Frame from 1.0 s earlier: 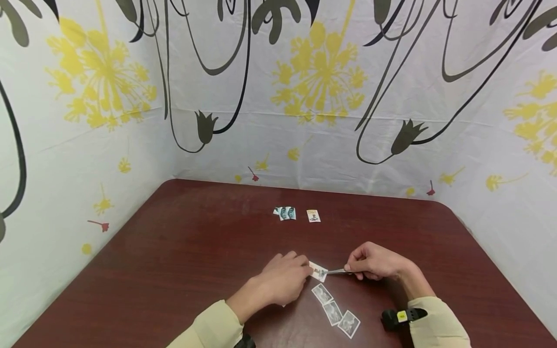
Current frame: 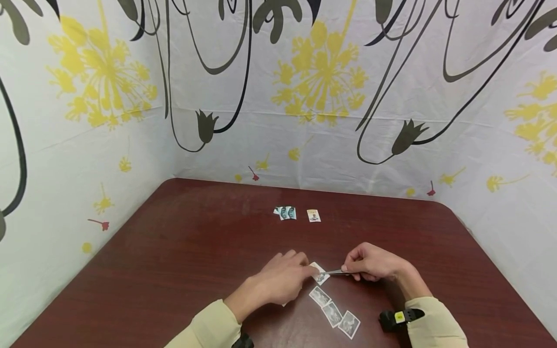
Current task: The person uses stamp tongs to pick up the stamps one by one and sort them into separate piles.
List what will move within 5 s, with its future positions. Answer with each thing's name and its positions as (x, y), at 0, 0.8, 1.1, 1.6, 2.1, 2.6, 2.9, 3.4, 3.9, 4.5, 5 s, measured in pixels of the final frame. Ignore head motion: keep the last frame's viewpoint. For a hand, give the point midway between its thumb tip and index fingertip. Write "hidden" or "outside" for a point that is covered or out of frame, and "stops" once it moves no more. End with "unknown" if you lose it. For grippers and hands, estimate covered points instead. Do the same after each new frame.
metal stamp tongs: (339, 273) (340, 272) (340, 271) (344, 266) (348, 258) (351, 251) (348, 247) (347, 233) (343, 221) (340, 219) (340, 217)
yellow and white postage stamp: (319, 274) (319, 276) (320, 275) (320, 267) (325, 255) (326, 246) (325, 243) (325, 227) (322, 218) (319, 215) (320, 214)
left hand: (314, 280) (315, 282) (315, 279) (308, 269) (299, 272) (294, 281) (291, 286) stops
right hand: (353, 274) (353, 274) (353, 274) (353, 269) (357, 260) (358, 255) (357, 251) (355, 237) (351, 225) (347, 222) (347, 219)

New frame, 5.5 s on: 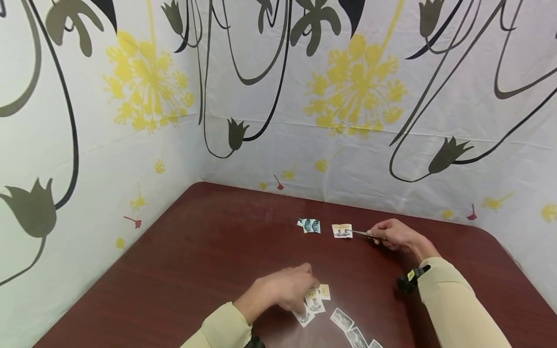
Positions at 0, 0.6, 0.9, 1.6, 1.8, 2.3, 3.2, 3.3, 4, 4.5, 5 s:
metal stamp tongs: (366, 235) (368, 236) (373, 236) (372, 236) (374, 238) (384, 246) (366, 274) (363, 277) (352, 291) (349, 293) (342, 298)
left hand: (312, 306) (313, 306) (312, 306) (312, 307) (312, 306) (313, 306) (321, 297) (321, 296) (311, 303) (310, 307) (310, 308)
right hand: (375, 236) (376, 236) (379, 237) (379, 237) (384, 239) (393, 249) (379, 279) (377, 281) (364, 294) (358, 297) (354, 301)

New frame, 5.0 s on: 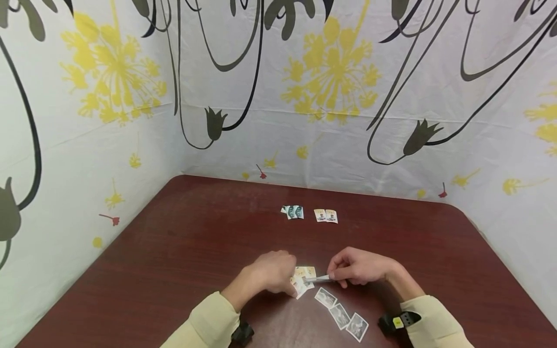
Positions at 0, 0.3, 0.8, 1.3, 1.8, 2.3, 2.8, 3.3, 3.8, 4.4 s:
metal stamp tongs: (326, 277) (322, 279) (321, 278) (319, 278) (318, 279) (319, 278) (324, 276) (323, 279) (332, 269) (340, 247)
yellow and white postage stamp: (302, 280) (302, 279) (302, 280) (302, 280) (302, 280) (302, 281) (300, 283) (301, 288) (308, 273) (316, 243)
left hand: (296, 289) (296, 289) (296, 287) (296, 287) (297, 287) (300, 260) (302, 259) (302, 274) (299, 263) (298, 270)
right hand: (337, 279) (334, 281) (333, 280) (331, 281) (330, 281) (332, 280) (335, 279) (334, 282) (342, 272) (347, 252)

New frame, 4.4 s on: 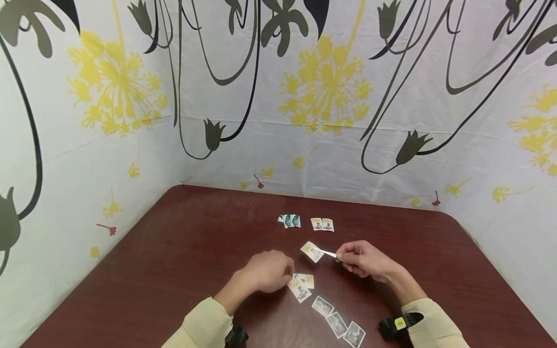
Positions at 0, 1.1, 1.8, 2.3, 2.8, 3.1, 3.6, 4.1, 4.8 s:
metal stamp tongs: (336, 255) (349, 241) (354, 240) (355, 236) (352, 234) (351, 235) (349, 238) (351, 245) (339, 262)
yellow and white postage stamp: (312, 251) (331, 232) (336, 229) (337, 225) (334, 224) stops
right hand: (343, 260) (354, 244) (359, 240) (359, 236) (356, 233) (355, 233) (354, 236) (357, 245) (346, 261)

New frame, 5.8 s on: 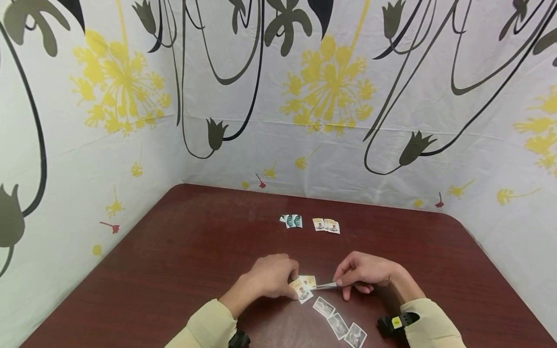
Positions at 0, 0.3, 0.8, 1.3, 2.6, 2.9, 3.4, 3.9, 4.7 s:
metal stamp tongs: (332, 285) (331, 286) (327, 286) (325, 285) (324, 285) (330, 281) (338, 272) (346, 261) (356, 250)
yellow and white postage stamp: (301, 291) (302, 291) (301, 291) (301, 292) (303, 291) (307, 284) (316, 272) (321, 257) (333, 243)
right hand: (342, 286) (340, 288) (338, 288) (335, 288) (335, 286) (339, 282) (347, 274) (351, 264) (361, 253)

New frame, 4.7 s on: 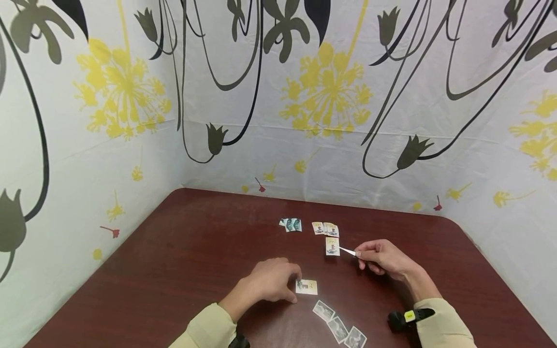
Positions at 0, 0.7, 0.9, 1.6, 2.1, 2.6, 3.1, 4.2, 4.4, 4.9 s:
metal stamp tongs: (355, 253) (359, 243) (359, 241) (358, 237) (358, 235) (357, 234) (358, 233) (353, 248) (349, 253) (343, 268)
yellow and white postage stamp: (332, 246) (337, 236) (338, 234) stops
right hand: (360, 256) (364, 246) (364, 244) (364, 239) (362, 237) (361, 236) (363, 236) (361, 251) (358, 254) (352, 270)

